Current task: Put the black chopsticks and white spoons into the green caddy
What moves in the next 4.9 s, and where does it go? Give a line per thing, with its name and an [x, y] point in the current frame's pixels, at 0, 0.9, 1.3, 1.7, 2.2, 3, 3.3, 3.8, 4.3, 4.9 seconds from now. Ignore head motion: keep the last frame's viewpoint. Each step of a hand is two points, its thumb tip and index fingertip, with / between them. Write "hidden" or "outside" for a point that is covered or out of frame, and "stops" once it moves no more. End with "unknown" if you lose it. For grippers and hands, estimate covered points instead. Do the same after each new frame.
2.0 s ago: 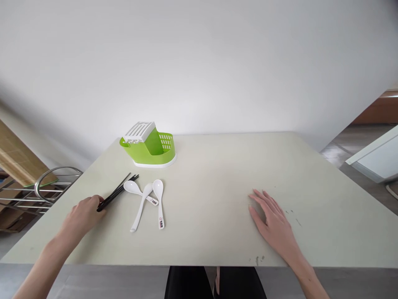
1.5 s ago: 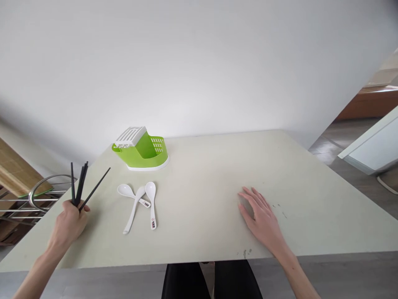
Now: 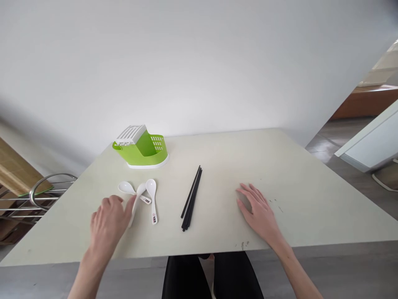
green utensil caddy: [142, 149] [142, 149] [142, 149] [142, 149] [142, 149] [142, 149] [142, 149] [147, 147] [185, 140] [212, 146]
white spoons: [144, 195] [148, 185] [150, 184] [180, 179] [225, 183] [230, 186] [223, 194] stops
left hand: [141, 196]/[128, 199] [151, 189]/[143, 194] [147, 195]/[143, 199] [176, 190]/[175, 193] [221, 192]/[219, 194] [236, 204]/[225, 194] [199, 155]/[189, 144] [136, 129]/[139, 126] [189, 125]/[186, 119] [220, 127]/[211, 119]
right hand: [238, 201]/[236, 190] [238, 201]/[235, 191] [239, 201]/[236, 191] [239, 200]/[236, 190] [242, 196]/[242, 183] stops

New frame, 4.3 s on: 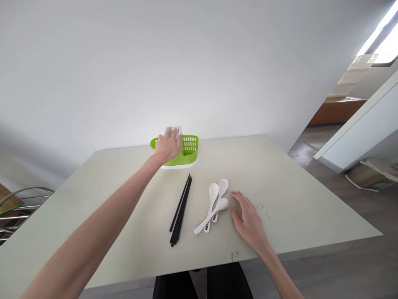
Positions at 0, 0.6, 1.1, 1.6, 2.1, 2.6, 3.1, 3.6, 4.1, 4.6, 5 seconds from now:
green utensil caddy: [177, 150] [202, 157] stops
pair of black chopsticks: hidden hidden hidden hidden hidden hidden hidden [178, 199] [168, 199] [152, 204] [149, 206]
left hand: [180, 136]/[177, 129] [209, 139]/[201, 130] [181, 205]/[175, 207] [182, 209]/[177, 210] [181, 209]/[176, 211] [179, 208]/[177, 208] [177, 208]/[176, 207] [174, 208]/[174, 205] [162, 206]/[161, 204] [138, 213]/[139, 215] [137, 216]/[139, 220]

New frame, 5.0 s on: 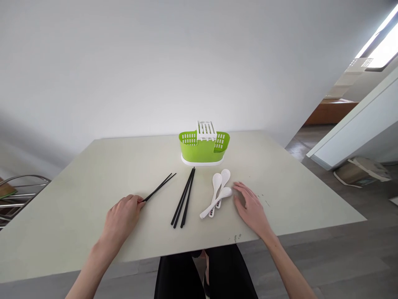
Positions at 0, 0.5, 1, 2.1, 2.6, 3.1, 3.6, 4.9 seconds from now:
pair of black chopsticks: [153, 193] [144, 205] [204, 232] [201, 247] [226, 213] [252, 195] [247, 156] [189, 136]
left hand: [141, 202]/[143, 206] [143, 214]/[142, 224] [204, 245]/[198, 258] [199, 268]/[192, 288] [204, 200]/[204, 204] [197, 149]/[194, 148] [184, 157]/[182, 148] [188, 202]/[190, 184]
right hand: [236, 197]/[231, 189] [245, 191]/[239, 186] [207, 208]/[195, 218] [208, 222]/[209, 238] [241, 197]/[233, 206] [268, 186]/[256, 190] [257, 149]/[245, 157] [184, 135]/[193, 137]

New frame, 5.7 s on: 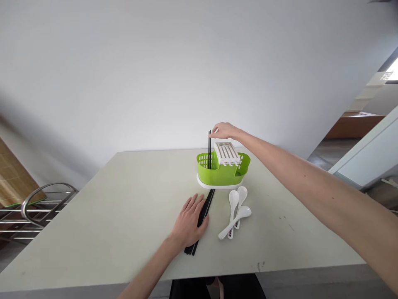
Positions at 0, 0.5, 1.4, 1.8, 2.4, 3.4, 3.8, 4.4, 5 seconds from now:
pair of black chopsticks: hidden hidden [193, 209] [180, 212] [189, 222] [223, 235] [221, 238] [194, 133] [207, 148]
left hand: [207, 217]/[209, 199] [208, 219]/[210, 200] [189, 213]/[186, 214] [174, 216]/[172, 222] [197, 219]/[191, 226] [226, 248]/[222, 247] [246, 209]/[238, 212] [193, 116]/[190, 119] [212, 138]/[207, 138]
right hand: [209, 137]/[212, 135] [211, 189]/[199, 194] outside [236, 276]/[230, 277] [209, 218]/[208, 211] [220, 210]/[221, 230] [215, 214]/[218, 231] [249, 216]/[241, 215] [270, 203]/[265, 205]

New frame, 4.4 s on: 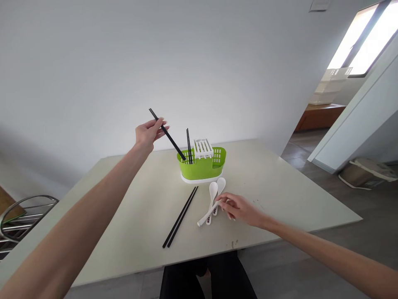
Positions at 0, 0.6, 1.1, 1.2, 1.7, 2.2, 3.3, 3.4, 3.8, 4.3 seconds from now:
pair of black chopsticks: [167, 134] [185, 147] stops
black chopsticks: [180, 217] [180, 217] [180, 217] [180, 217] [177, 219] [135, 202] [176, 185] [177, 184] [173, 188] [167, 191]
left hand: [164, 118]/[163, 121] [188, 138]/[185, 138] [179, 141]/[177, 141] [175, 151]/[172, 151] [182, 206]/[179, 208] [139, 204]/[146, 202] [174, 178]/[175, 180] [174, 180]/[175, 181] [170, 184]/[171, 186] [163, 186]/[164, 191]
right hand: [220, 203]/[216, 204] [241, 191]/[240, 194] [242, 192]/[241, 194] [242, 192]/[241, 194] [242, 192]/[242, 195] [242, 193]/[243, 195] [195, 212]/[190, 214] [195, 210]/[189, 219] [196, 206]/[192, 218] [192, 205]/[190, 219]

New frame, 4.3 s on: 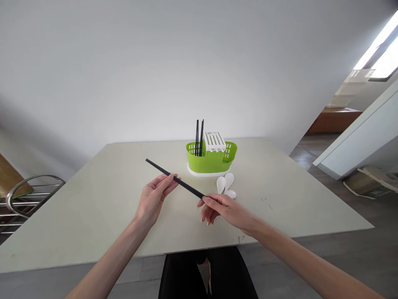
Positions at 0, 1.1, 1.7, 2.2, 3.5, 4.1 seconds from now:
black chopsticks: [177, 179] [190, 126] [196, 132] stops
white spoon: hidden hidden hidden hidden [219, 204] [226, 194]
left hand: [174, 174]/[174, 179] [189, 127]/[185, 128] [195, 137]/[190, 137] [196, 139]/[192, 134] [161, 187]/[160, 193] [160, 189]/[159, 196]
right hand: [203, 196]/[199, 209] [255, 190]/[252, 190] [254, 191]/[250, 192] [253, 192]/[250, 194] [237, 200]/[227, 189] [242, 194]/[237, 193]

